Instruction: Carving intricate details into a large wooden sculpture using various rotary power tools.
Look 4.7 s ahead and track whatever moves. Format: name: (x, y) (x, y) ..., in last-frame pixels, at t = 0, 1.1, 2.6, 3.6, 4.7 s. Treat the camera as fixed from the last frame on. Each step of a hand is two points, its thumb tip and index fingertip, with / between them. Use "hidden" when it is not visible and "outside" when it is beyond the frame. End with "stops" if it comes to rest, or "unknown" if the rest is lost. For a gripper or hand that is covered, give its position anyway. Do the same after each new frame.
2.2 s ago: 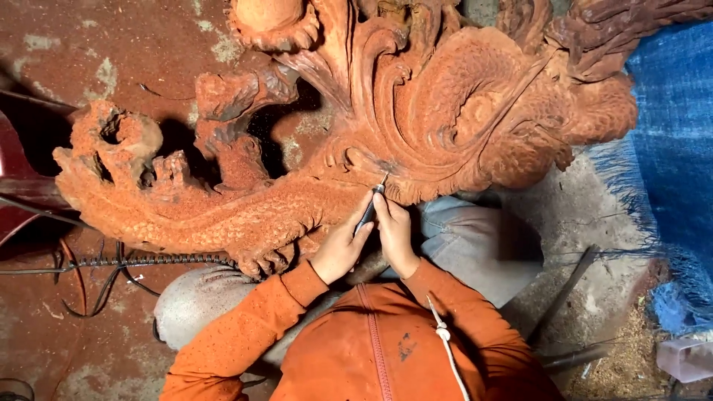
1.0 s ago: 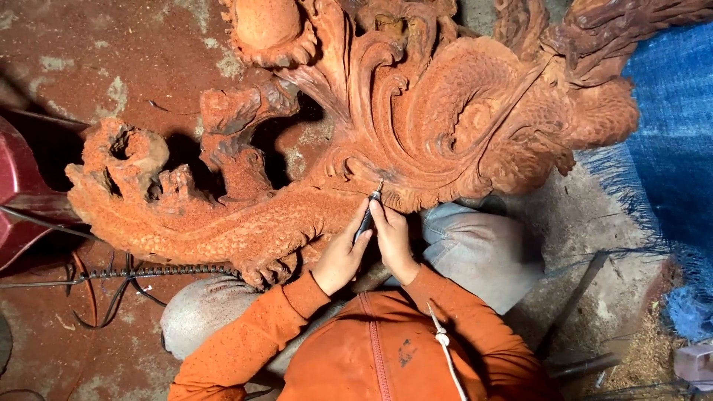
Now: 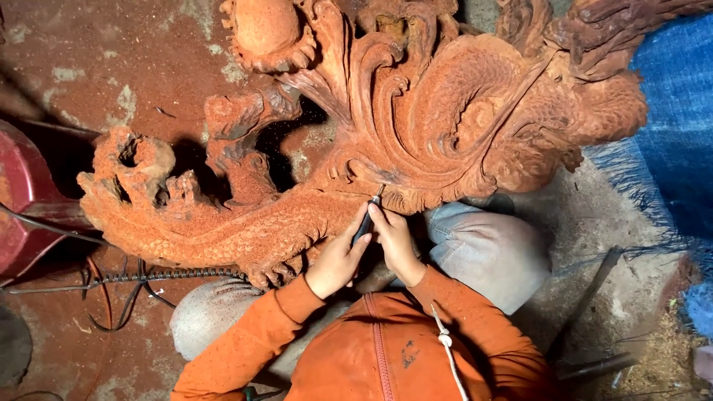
black pen-style rotary carving handpiece: (365, 222) (362, 210) (366, 219) (417, 215) (416, 211)
left hand: (366, 236)/(368, 204) (364, 213)/(362, 203) (373, 231)/(354, 197) (413, 207)/(420, 201) (411, 205)/(421, 195)
right hand: (372, 205)/(365, 218) (377, 199)/(367, 198) (363, 203)/(364, 220) (381, 192)/(405, 191) (380, 191)/(406, 190)

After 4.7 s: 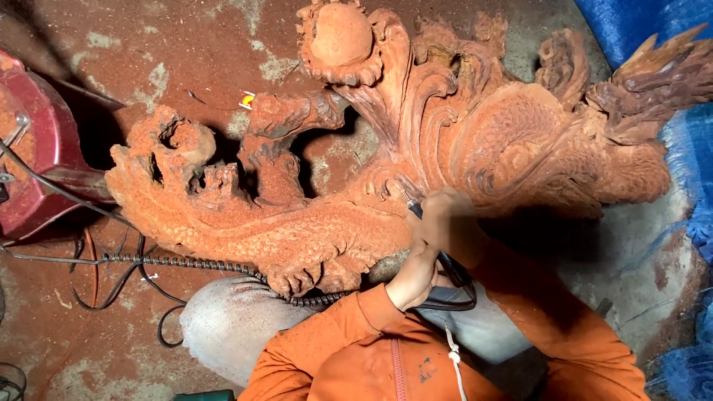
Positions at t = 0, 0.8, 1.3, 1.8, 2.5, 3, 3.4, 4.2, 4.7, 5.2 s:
left hand: (436, 234)/(444, 226) (433, 235)/(437, 227) (441, 234)/(423, 216) (439, 239)/(435, 222) (435, 238)/(440, 227) (433, 232)/(434, 219) (432, 233)/(431, 216) (431, 232)/(437, 220) (434, 235)/(441, 227) (435, 243)/(438, 230)

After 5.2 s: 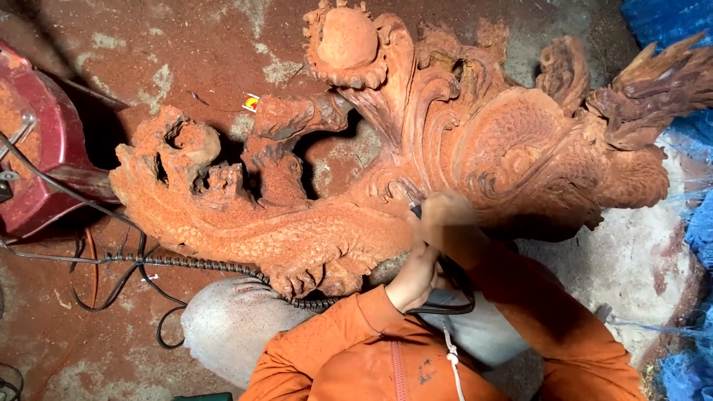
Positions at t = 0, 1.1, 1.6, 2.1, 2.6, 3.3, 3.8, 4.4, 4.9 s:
black pen-style rotary carving handpiece: (437, 242) (436, 242) (433, 242) (427, 233) (431, 237) (449, 252) (447, 252) (445, 252) (442, 250)
left hand: (434, 245)/(437, 232) (433, 240)/(444, 234) (432, 243)/(443, 237) (427, 227)/(436, 221) (432, 231)/(441, 225) (449, 246)/(453, 231) (450, 245)/(444, 230) stops
right hand: (406, 214)/(430, 217) (412, 214)/(429, 216) (405, 215)/(429, 216) (396, 205)/(422, 203) (402, 206)/(424, 201) (422, 221)/(444, 230) (420, 216)/(444, 230) (417, 219)/(442, 227) (414, 219)/(439, 225)

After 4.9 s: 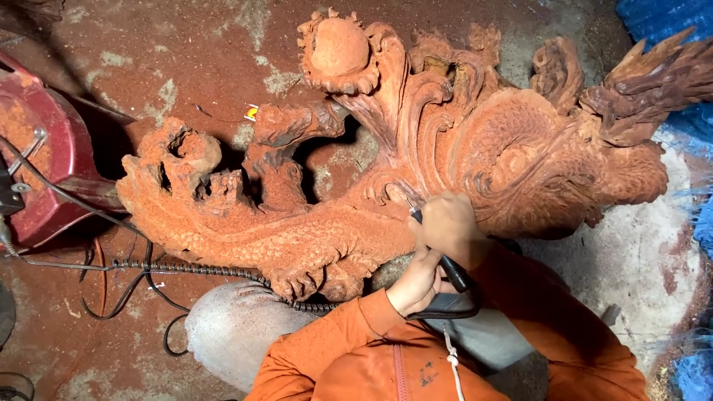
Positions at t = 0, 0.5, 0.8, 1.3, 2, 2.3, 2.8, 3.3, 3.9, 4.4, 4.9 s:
black pen-style rotary carving handpiece: (438, 250) (433, 247) (429, 240) (399, 248) (391, 257) (390, 256) (335, 186) (325, 143) (351, 189) (370, 171) (368, 157)
left hand: (440, 245)/(439, 234) (435, 246)/(430, 230) (448, 279)/(433, 230) (402, 350)/(416, 311) (357, 353)/(374, 327) (356, 293)/(369, 267) (332, 199)/(332, 166) (322, 153)/(322, 126) (351, 189)/(337, 158) (371, 177)/(351, 155) (366, 163)/(349, 145)
right hand: (410, 219)/(434, 225) (401, 219)/(426, 227) (409, 202)/(420, 221) (402, 192)/(388, 216) (394, 202)/(383, 228) (398, 203)/(384, 226) (346, 151)/(338, 166) (333, 109)/(327, 121) (345, 142)/(333, 161) (347, 138)/(364, 144) (339, 126)/(368, 135)

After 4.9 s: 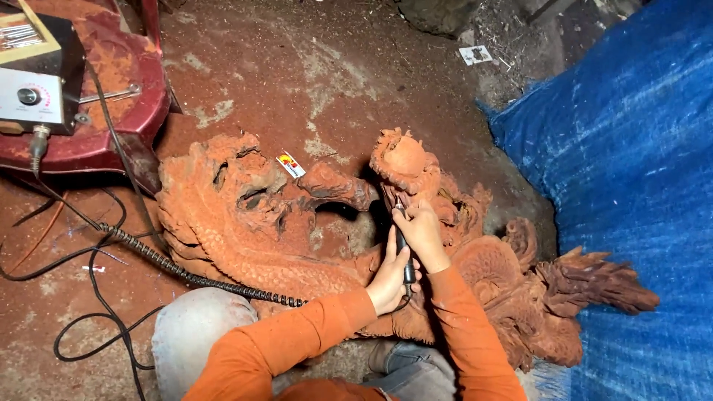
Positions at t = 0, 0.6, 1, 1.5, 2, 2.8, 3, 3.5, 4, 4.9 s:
black pen-style rotary carving handpiece: (403, 244) (406, 244) (405, 242) (406, 246) (405, 248) (99, 146) outside (25, 9) outside outside
left hand: (404, 248)/(391, 229) (404, 245)/(392, 226) (404, 245)/(392, 226) (405, 247)/(392, 228) (406, 250)/(392, 230) (106, 175)/(104, 155) outside outside/(0, 12) (57, 90)/(41, 85) (58, 97)/(14, 79)
right hand: (391, 212)/(408, 228) (392, 210)/(409, 228) (391, 210)/(408, 227) (392, 213)/(408, 228) (391, 212)/(408, 230) (325, 296)/(329, 274) (321, 307)/(332, 265) (321, 311)/(335, 268) stops

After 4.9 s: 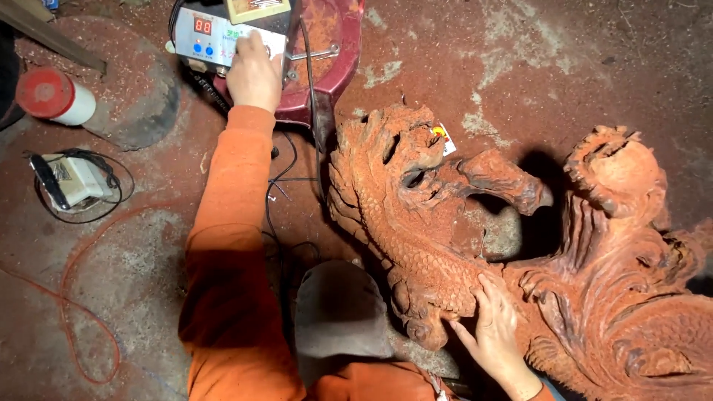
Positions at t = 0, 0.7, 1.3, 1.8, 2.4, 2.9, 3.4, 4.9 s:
teal electric die grinder: hidden (227, 322) (184, 292) (242, 268) (582, 366) (585, 336) (561, 312) (563, 309)
left hand: (276, 55)/(251, 35) (199, 295)/(181, 294) (310, 270)/(306, 260) (270, 356)/(280, 312) outside/(569, 392) outside/(616, 379) (574, 331)/(557, 289) (569, 320)/(554, 286)
right hand: (451, 325)/(475, 283) (478, 313)/(477, 269) (484, 341)/(491, 300) (468, 349)/(467, 306) (635, 301)/(612, 304) (627, 272)/(600, 278) (580, 253)/(562, 259) (570, 246)/(567, 270)

